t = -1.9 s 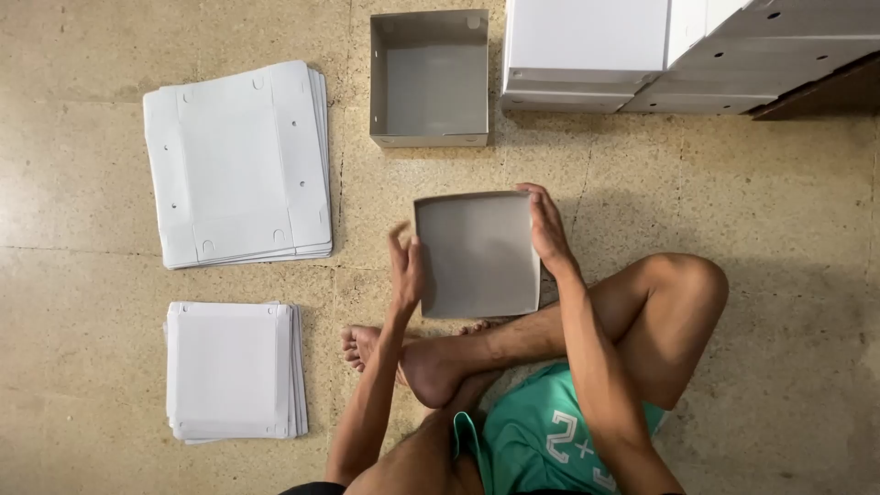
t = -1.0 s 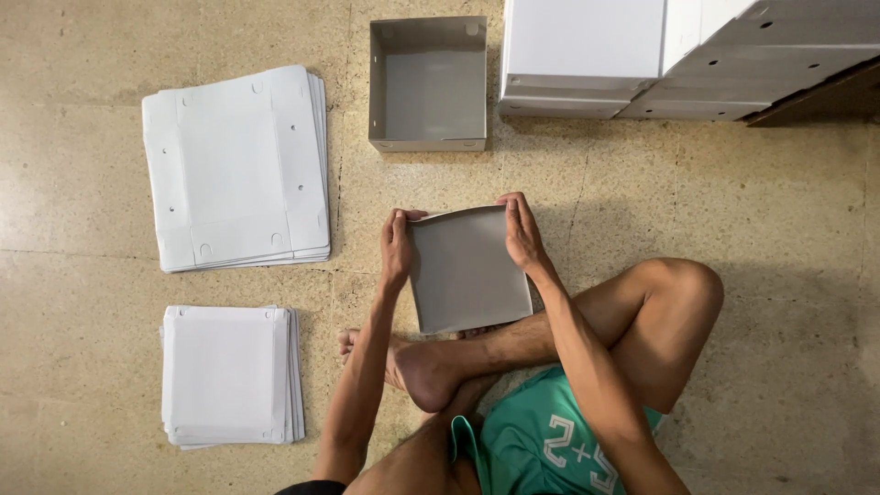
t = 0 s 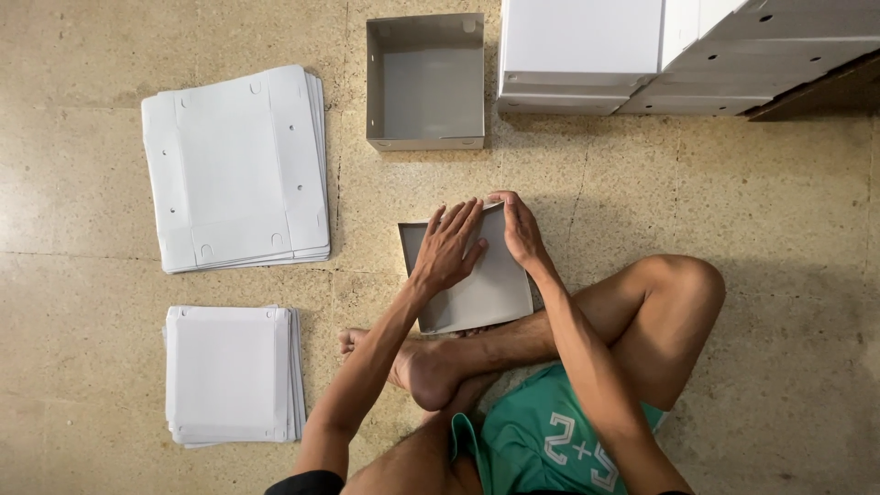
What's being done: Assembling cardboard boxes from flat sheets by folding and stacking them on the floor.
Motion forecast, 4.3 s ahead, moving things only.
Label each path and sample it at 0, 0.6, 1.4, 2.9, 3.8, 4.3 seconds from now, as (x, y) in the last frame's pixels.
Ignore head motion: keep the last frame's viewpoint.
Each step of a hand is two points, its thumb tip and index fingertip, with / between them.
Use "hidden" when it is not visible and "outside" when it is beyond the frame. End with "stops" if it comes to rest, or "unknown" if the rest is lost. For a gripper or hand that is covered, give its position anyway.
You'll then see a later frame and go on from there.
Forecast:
shallow white cardboard box lid: (467, 269) (468, 270) (465, 270) (477, 264) (474, 261) (482, 236)
left hand: (483, 241)/(480, 201) (488, 245)/(484, 202) (392, 229)/(409, 219) (406, 206)/(430, 213) (402, 209)/(425, 212) (414, 257)/(421, 259)
right hand: (508, 196)/(486, 198) (507, 195)/(485, 197) (510, 195)/(487, 202) (523, 194)/(503, 204) (524, 190)/(504, 185) (549, 189)/(533, 173)

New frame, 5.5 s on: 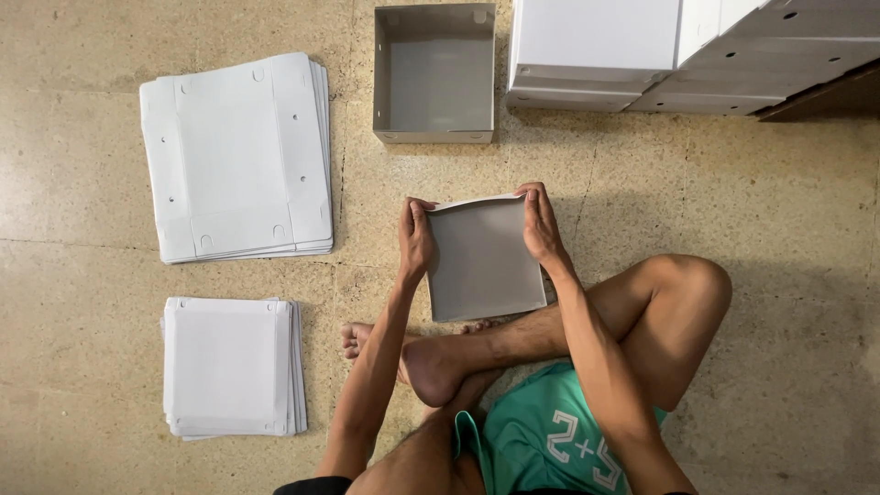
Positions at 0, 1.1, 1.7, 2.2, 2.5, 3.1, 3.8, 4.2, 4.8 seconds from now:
shallow white cardboard box lid: (484, 258) (500, 226) (564, 303) (597, 340) (606, 346) (599, 344) (571, 306) (529, 245) (460, 208)
deep cardboard box base, grey inside: (435, 74) (435, 74) (435, 74) (435, 74) (434, 72) (443, 171) (439, 230) stops
left hand: (413, 203)/(434, 210) (427, 234)/(439, 218) (492, 281)/(514, 264) (505, 246)/(517, 235) (468, 145)/(471, 121) (466, 234)/(487, 231) (488, 290)/(498, 273) (455, 286)/(463, 268) (406, 251)/(400, 240)
right hand: (532, 189)/(514, 195) (576, 218)/(543, 214) (586, 238)/(558, 231) (605, 273)/(585, 266) (626, 285)/(606, 276) (614, 297)/(603, 288) (592, 276)/(590, 266) (576, 256)/(578, 248) (508, 212)/(519, 202)

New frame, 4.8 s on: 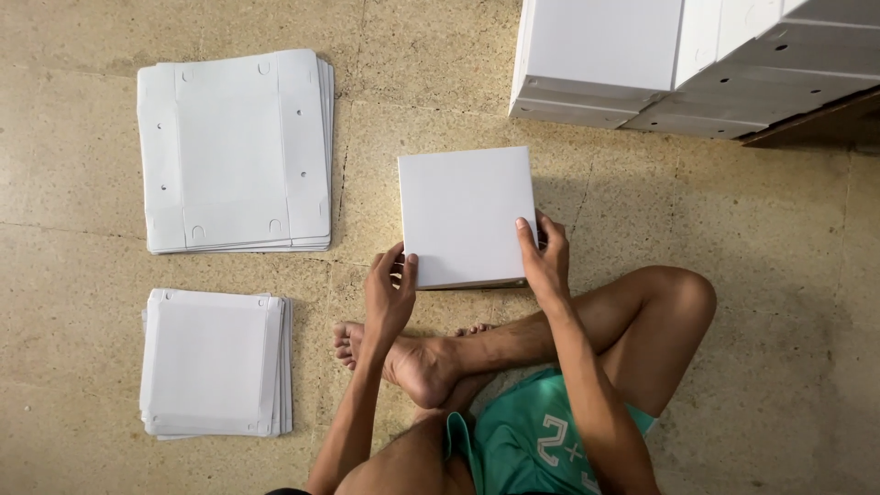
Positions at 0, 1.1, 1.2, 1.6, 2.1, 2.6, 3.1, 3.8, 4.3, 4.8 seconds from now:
shallow white cardboard box lid: (467, 217) (467, 219) (467, 220) (470, 230) (472, 225) (471, 224) (457, 219) (435, 216) stops
left hand: (412, 257)/(406, 247) (411, 264)/(408, 265) (415, 269)/(408, 270) (420, 281)/(411, 282) (420, 277)/(411, 272) (421, 276)/(409, 269) (413, 266)/(375, 253) (405, 267)/(382, 255) stops
right hand: (515, 223)/(524, 215) (528, 250)/(526, 246) (529, 260)/(527, 260) (529, 277)/(529, 280) (528, 280)/(529, 278) (532, 282)/(530, 285) (487, 308)/(486, 304) (496, 264)/(503, 260) (502, 268)/(503, 280) (502, 269)/(502, 277)

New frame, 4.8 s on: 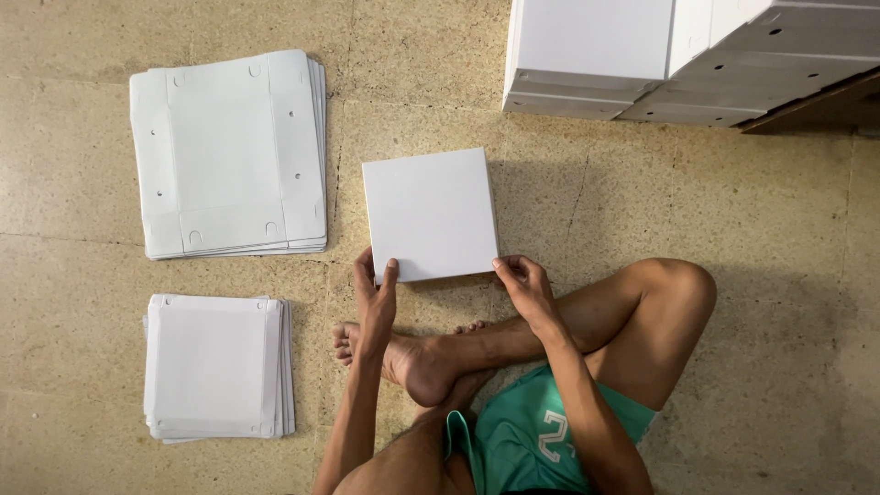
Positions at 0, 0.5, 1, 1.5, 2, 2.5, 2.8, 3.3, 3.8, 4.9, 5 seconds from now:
shallow white cardboard box lid: (430, 216) (436, 221) (445, 230) (456, 234) (454, 245) (479, 218) (504, 174) (563, 71) (601, 29) (591, 8) (591, 9)
left hand: (395, 260)/(376, 248) (391, 264)/(369, 249) (415, 258)/(371, 241) (406, 247)/(383, 220) (407, 280)/(397, 265) (429, 270)/(409, 241) (453, 231)/(429, 197) (508, 116)/(477, 89) (537, 34)/(513, 15) (537, 14)/(510, 8) (536, 18)/(507, 10)
right hand: (496, 262)/(498, 269) (488, 282)/(494, 292) (449, 325)/(460, 338) (516, 268)/(525, 256) (521, 264)/(516, 260) (554, 274)/(548, 246) (586, 250)/(584, 216) (648, 153)/(642, 139) (688, 67)/(669, 66) (660, 79)/(655, 66) (661, 77)/(655, 65)

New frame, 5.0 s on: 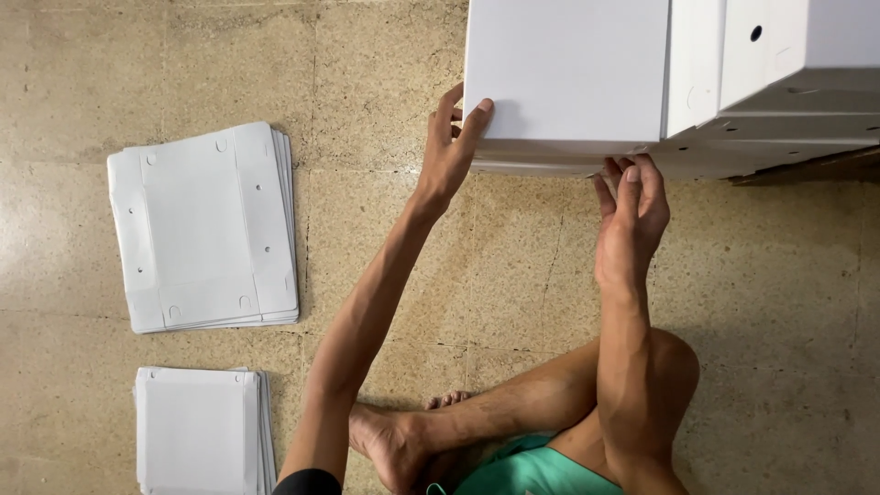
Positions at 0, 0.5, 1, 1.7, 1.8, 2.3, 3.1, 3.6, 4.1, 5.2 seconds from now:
shallow white cardboard box lid: (568, 66) (570, 69) (585, 42) stops
large flat white-and-grey cardboard sheet: (202, 229) (202, 229) (202, 229) (202, 229) (202, 229) (202, 229) (207, 225) (196, 230) (191, 236) (115, 360)
left hand: (487, 110)/(468, 84) (491, 105)/(473, 67) (432, 132)/(435, 108) (265, 291)/(239, 278) (266, 285)/(236, 272) (269, 277)/(234, 259) (275, 276)/(241, 257) (273, 279)/(241, 260) (274, 277)/(237, 263) (285, 291)/(274, 269)
right hand: (627, 173)/(626, 151) (625, 174)/(630, 149) (623, 180)/(630, 165) (479, 262)/(486, 241) (474, 260)/(480, 238) (357, 211)/(361, 188) (277, 130)/(287, 114) (267, 170)/(286, 158) (261, 226)/(275, 215) (274, 333)/(259, 308)

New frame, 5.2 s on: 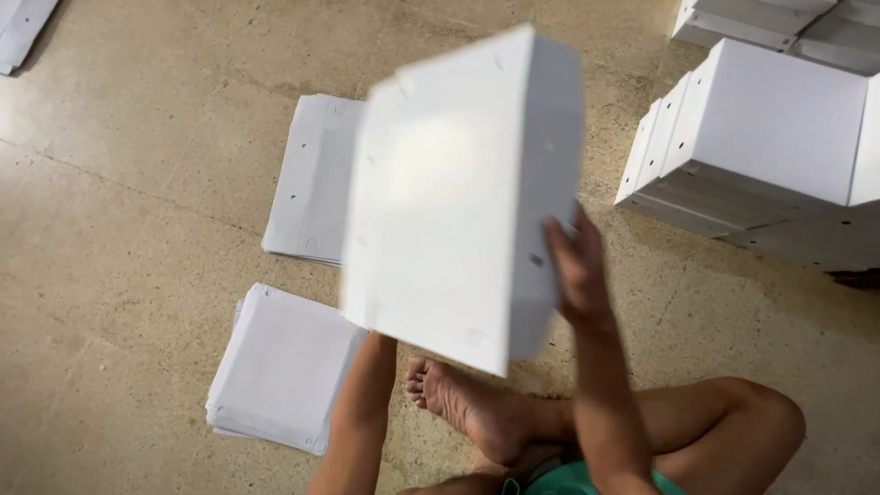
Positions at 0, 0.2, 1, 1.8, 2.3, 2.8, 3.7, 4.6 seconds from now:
large flat white-and-grey cardboard sheet: (454, 203) (613, 278) (557, 308) (544, 282) (536, 290) (526, 301) (535, 296) (551, 286)
left hand: (407, 247)/(405, 225) (425, 247)/(405, 216) (413, 240)/(399, 214) (414, 242)/(398, 216) (413, 243)/(397, 215) (412, 237)/(394, 221) (583, 393)/(595, 382) (607, 388)/(612, 362)
right hand: (548, 232)/(530, 212) (710, 310)/(691, 290) (492, 283)/(499, 298) (630, 305)/(660, 302) (621, 347)/(639, 340) (604, 385)/(612, 376) (603, 353)/(590, 364) (608, 353)/(598, 357)

